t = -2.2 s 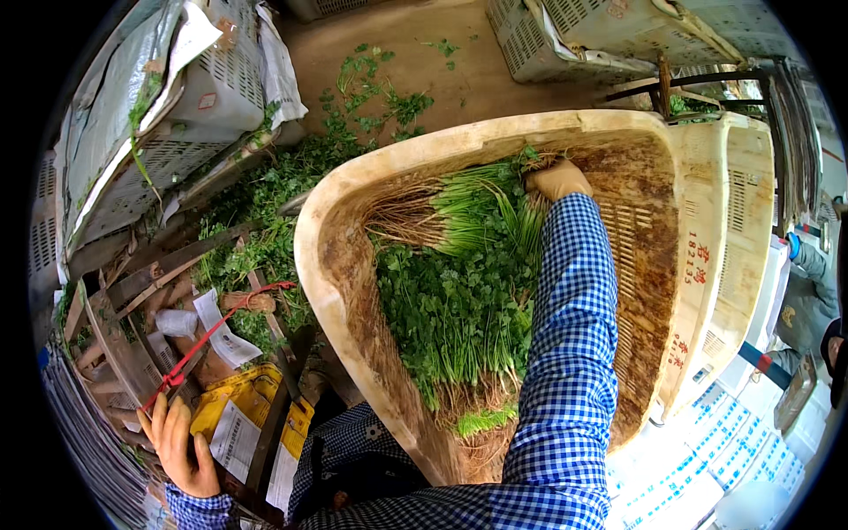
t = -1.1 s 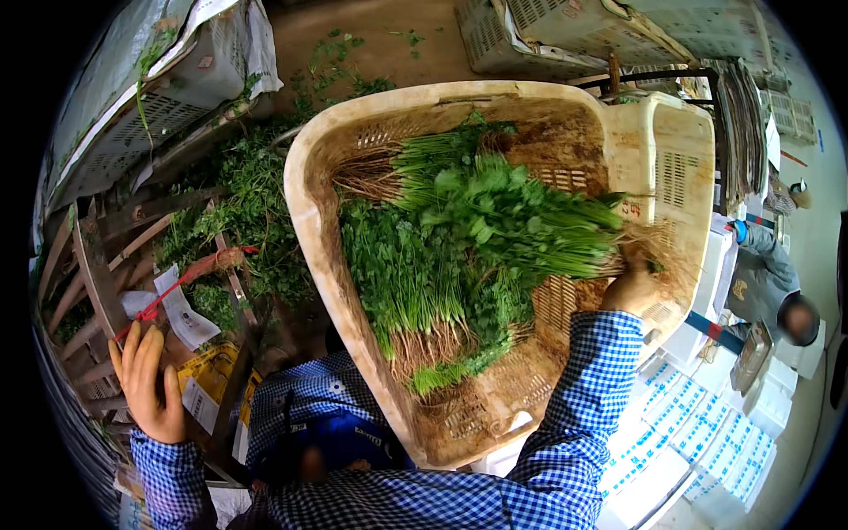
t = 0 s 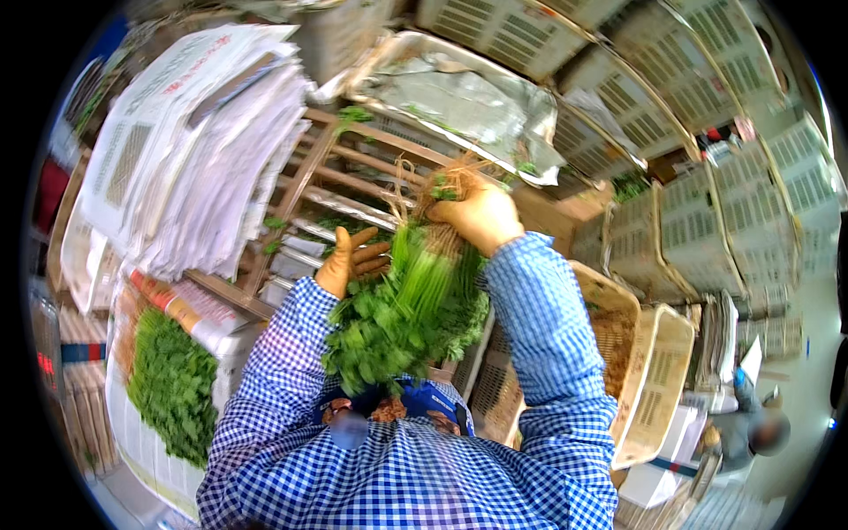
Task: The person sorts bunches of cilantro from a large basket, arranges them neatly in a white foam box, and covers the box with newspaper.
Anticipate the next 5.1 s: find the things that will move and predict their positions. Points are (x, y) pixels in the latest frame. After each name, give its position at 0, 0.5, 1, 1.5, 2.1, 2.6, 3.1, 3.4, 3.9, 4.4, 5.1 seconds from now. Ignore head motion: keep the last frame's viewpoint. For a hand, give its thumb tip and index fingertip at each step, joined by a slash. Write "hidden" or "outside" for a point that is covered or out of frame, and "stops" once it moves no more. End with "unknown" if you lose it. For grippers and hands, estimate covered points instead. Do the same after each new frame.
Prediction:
bunch of cilantro with roots: (417, 285) (405, 264) (395, 263) (395, 257) (382, 256) (409, 261) (409, 261) (409, 261) (409, 261) (409, 261) (385, 263)
left hand: (347, 222)/(382, 233) (376, 271)/(348, 273) (360, 270)/(312, 264) (374, 262)/(348, 219) (433, 310)/(430, 268) (431, 306)/(428, 262) (408, 241)/(410, 213) (438, 229)/(448, 216) (432, 233)/(438, 226) (376, 217)/(364, 195) (374, 264)/(337, 241)
right hand: (445, 211)/(461, 189) (458, 249)/(479, 231) (445, 284)/(474, 260) (470, 245)/(482, 219) (480, 220)/(495, 200) (514, 214)/(517, 213) (441, 220)/(449, 223) (446, 243)/(451, 240) (583, 231)/(567, 231) (469, 259)/(473, 250) (399, 262)/(423, 221)

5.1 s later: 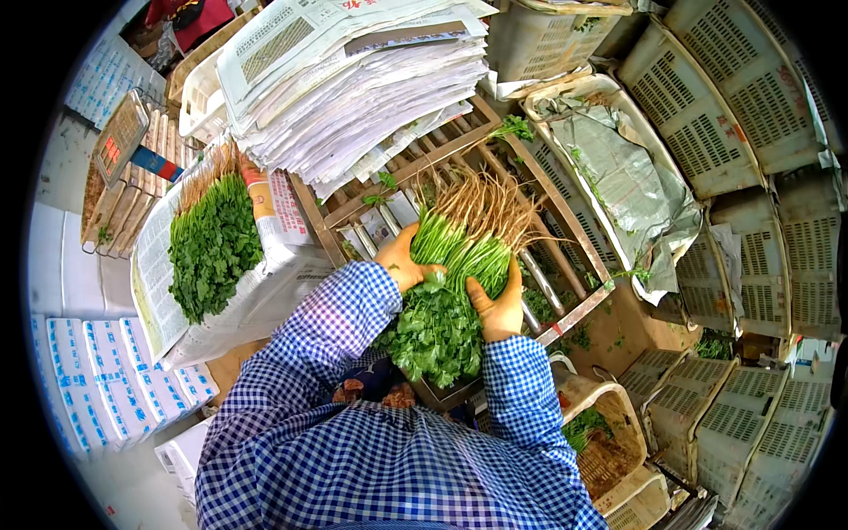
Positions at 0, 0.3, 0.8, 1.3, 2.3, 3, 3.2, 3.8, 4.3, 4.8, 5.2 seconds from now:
bunch of cilantro with roots: (454, 272) (459, 277) (456, 279) (504, 237) (484, 260) (472, 225) (469, 224) (147, 258) (159, 292) (155, 283) (175, 275)
left hand: (445, 266)/(428, 222) (427, 259)/(396, 218) (451, 279)/(433, 242) (476, 230)/(473, 160) (476, 263)/(493, 235) (473, 246)/(428, 219) (476, 250)/(432, 223) (206, 299)/(209, 279) (189, 253)/(201, 245) (137, 301)/(129, 288) (173, 285)/(157, 270)
right hand: (467, 278)/(514, 255) (495, 292)/(537, 266) (473, 285)/(508, 267) (558, 256)/(584, 224) (506, 299)/(537, 282) (486, 249)/(539, 252) (491, 251)/(536, 255) (197, 283)/(180, 220) (162, 276)/(156, 285) (175, 273)/(184, 249) (175, 261)/(200, 232)

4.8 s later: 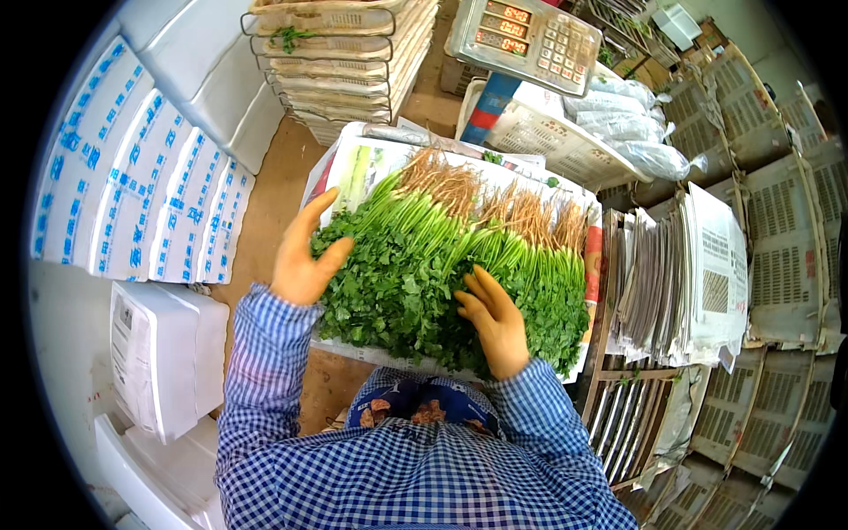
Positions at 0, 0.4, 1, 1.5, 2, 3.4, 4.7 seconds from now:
left hand: (346, 243)/(331, 197) (391, 254)/(373, 203) (368, 265)/(338, 233) (374, 263)/(348, 223) (441, 317)/(447, 272) (445, 317)/(462, 276) (364, 229)/(369, 196)
right hand: (466, 296)/(479, 266) (435, 247)/(473, 239) (451, 250)/(490, 226) (452, 256)/(493, 222) (462, 248)/(493, 218) (485, 222)/(486, 206) (518, 426)/(526, 410)

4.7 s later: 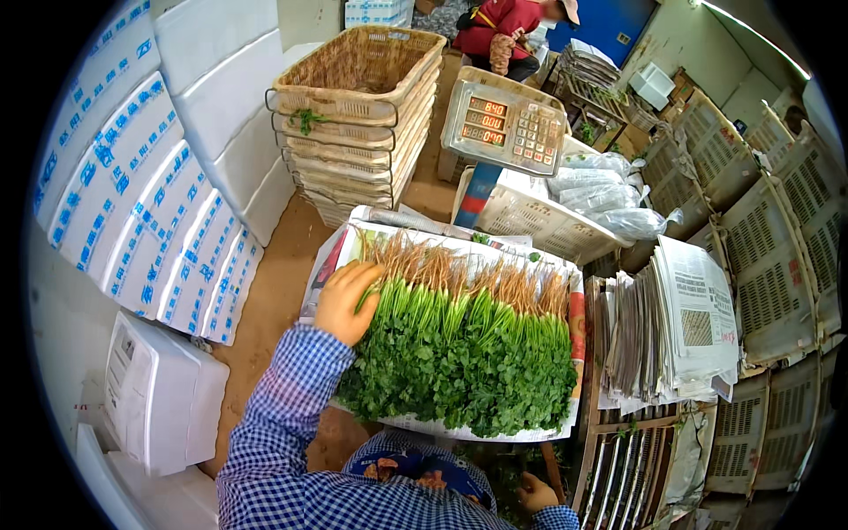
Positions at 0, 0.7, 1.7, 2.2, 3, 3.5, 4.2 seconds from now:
newspaper sheet: (697, 311) (697, 311) (706, 308) (693, 397) (559, 467) (570, 425) (519, 296)
left hand: (374, 296)/(378, 268) (378, 296)/(380, 271) (366, 279)/(371, 268) (493, 442)/(497, 379) (541, 465)/(525, 444) (470, 371)/(469, 332) (336, 216)/(320, 195)
right hand: (519, 488)/(527, 474) (508, 504)/(516, 490) (695, 338)/(696, 339) (647, 456)/(649, 454) (573, 490)/(566, 480) (679, 416)/(658, 415) (568, 339)/(560, 336)

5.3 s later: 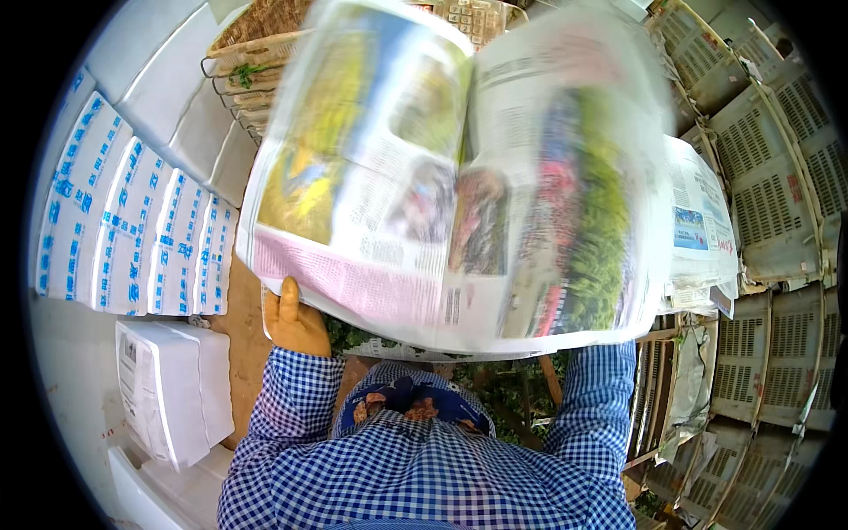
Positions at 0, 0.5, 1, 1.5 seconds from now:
newspaper sheet: (457, 192) (446, 247) (433, 233) (447, 245)
left hand: (296, 282)/(295, 265) (213, 327)/(200, 295) (481, 299)/(523, 263) (444, 283)/(470, 248)
right hand: (609, 231)/(594, 234) (614, 354)/(588, 337) (541, 310)/(553, 285) (505, 270)/(538, 245)

